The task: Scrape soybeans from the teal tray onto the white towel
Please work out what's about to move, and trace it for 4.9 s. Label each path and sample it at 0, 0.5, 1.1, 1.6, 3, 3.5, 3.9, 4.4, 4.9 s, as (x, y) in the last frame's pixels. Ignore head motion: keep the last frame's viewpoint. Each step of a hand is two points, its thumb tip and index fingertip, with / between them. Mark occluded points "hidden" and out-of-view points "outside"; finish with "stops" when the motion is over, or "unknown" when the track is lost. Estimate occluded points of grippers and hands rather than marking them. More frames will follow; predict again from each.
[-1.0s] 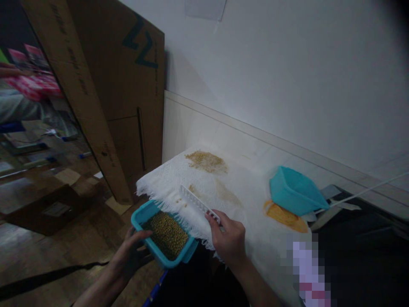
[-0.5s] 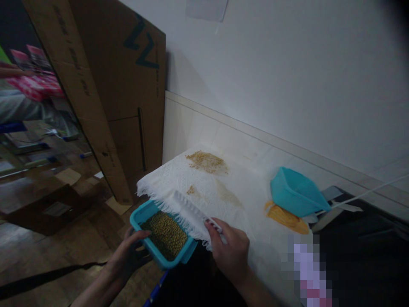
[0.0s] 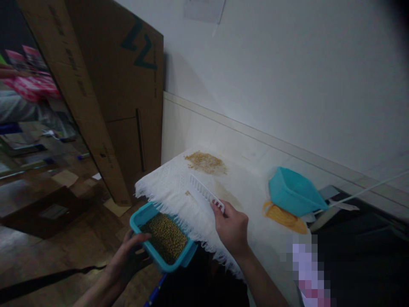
teal tray of soybeans: (164, 236) (162, 234) (158, 229) (161, 233) (162, 233) (162, 232) stops
white slotted plastic scraper: (204, 195) (197, 195) (187, 207) (206, 191) (198, 195) (197, 197) (198, 205) (192, 205) (190, 199)
right hand: (215, 202)/(211, 203) (207, 200)/(204, 201) (199, 211)/(194, 213) (214, 195)/(213, 198) (207, 200)/(205, 203) (205, 202)/(203, 206) (207, 211)/(205, 215) (202, 211)/(199, 213) (199, 204)/(196, 208)

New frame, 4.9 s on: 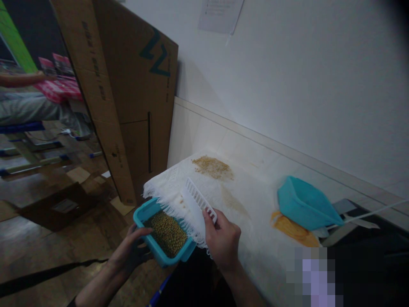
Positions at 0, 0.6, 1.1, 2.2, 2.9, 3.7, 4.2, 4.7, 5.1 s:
white slotted plastic scraper: (198, 203) (194, 203) (187, 214) (198, 199) (187, 211) (206, 195) (199, 195) (190, 203) (179, 215)
right hand: (208, 209)/(203, 213) (205, 209)/(200, 210) (203, 219)/(198, 219) (208, 204)/(204, 209) (204, 214)/(199, 217) (215, 199)/(212, 203) (208, 198)/(205, 204) (198, 207)/(193, 209) (189, 222)/(181, 220)

